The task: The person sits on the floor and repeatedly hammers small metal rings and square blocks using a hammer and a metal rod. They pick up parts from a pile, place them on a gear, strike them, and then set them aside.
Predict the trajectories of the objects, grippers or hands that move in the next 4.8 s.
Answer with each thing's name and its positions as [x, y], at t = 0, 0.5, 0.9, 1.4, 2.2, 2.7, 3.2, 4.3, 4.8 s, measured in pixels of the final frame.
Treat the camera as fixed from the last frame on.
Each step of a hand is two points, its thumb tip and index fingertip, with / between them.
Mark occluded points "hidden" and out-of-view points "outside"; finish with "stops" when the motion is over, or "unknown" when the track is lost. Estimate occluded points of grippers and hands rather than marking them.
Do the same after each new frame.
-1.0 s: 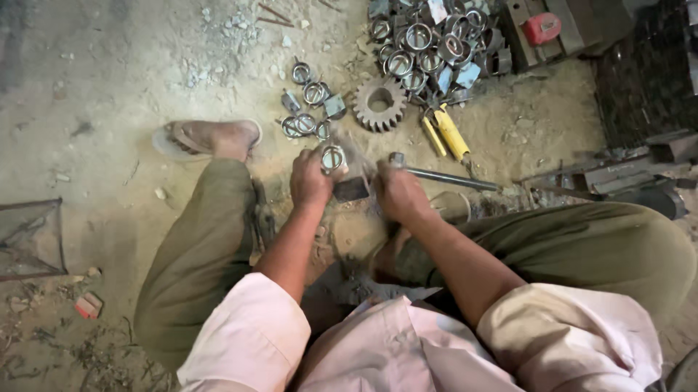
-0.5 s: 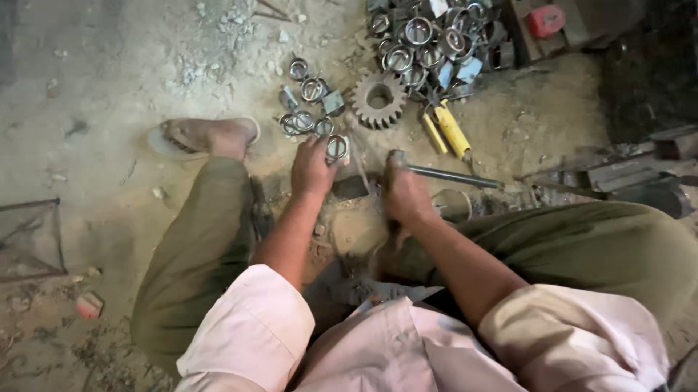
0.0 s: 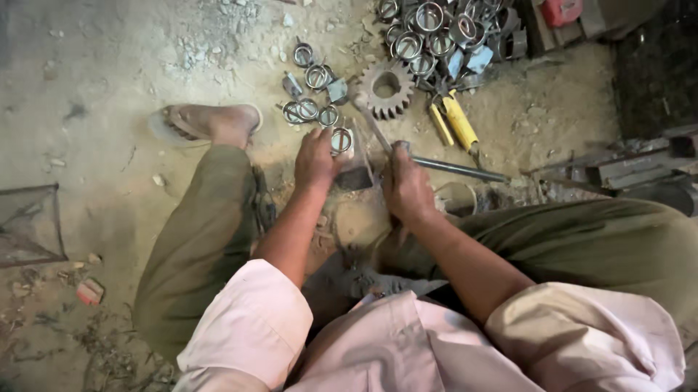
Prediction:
flat metal striking rod: [376, 131] [382, 137] [374, 150] [358, 161] [379, 160] stops
square metal block with ring: [341, 142] [344, 144] [324, 154] [282, 180] [299, 192] [314, 178] [321, 170] [311, 166] [310, 171]
left hand: [347, 159]/[332, 131] [347, 158]/[332, 130] [341, 163]/[324, 135] [276, 212]/[273, 156] [272, 215]/[298, 172] [308, 167]/[321, 156] [317, 159]/[325, 152] [319, 158]/[319, 147] [321, 163]/[322, 161]
right hand: [389, 172]/[394, 159] [391, 172]/[396, 158] [388, 178]/[393, 165] [380, 186]/[382, 165] outside [556, 45]/[555, 28] [576, 40]/[590, 51] [596, 39]/[626, 35] [402, 158]/[404, 126]

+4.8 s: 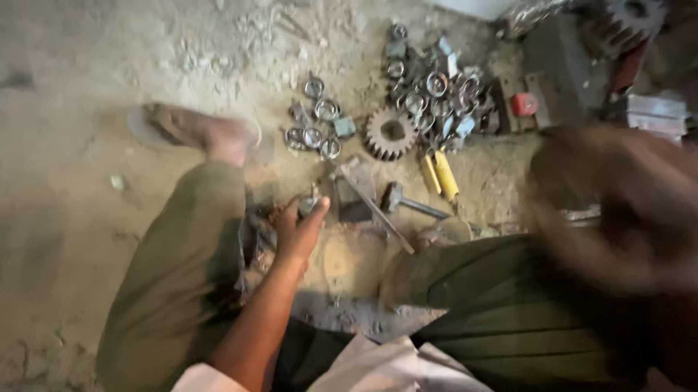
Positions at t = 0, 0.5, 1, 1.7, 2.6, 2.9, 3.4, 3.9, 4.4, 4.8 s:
flat metal striking rod: [375, 209] [375, 209] [375, 209] [375, 209] [375, 209] [375, 209] [375, 209] [375, 209] [359, 199] [360, 197]
square metal block with ring: [309, 206] [316, 201] [304, 198] [357, 211] [380, 141] [371, 115] [358, 76] stops
square metal block with ring: [329, 148] [329, 148] [329, 148] [329, 148] [329, 148] [329, 148] [329, 148] [328, 153] [305, 185] [301, 203]
left hand: [326, 200]/[321, 198] [332, 196]/[326, 189] [321, 194]/[316, 190] [367, 226]/[357, 180] [346, 213]/[322, 176] [338, 205]/[323, 180] [321, 200]/[311, 186] [297, 164]/[302, 156] [293, 190]/[311, 180] [280, 202]/[301, 196]
right hand: [516, 226]/[516, 200] [539, 364]/[510, 316] [541, 341]/[501, 289] [383, 224]/[383, 187] [373, 131]/[373, 127] [344, 136]/[349, 134] [317, 117]/[314, 114] [345, 137]/[330, 148] [377, 235]/[389, 210] [368, 230]/[377, 213]

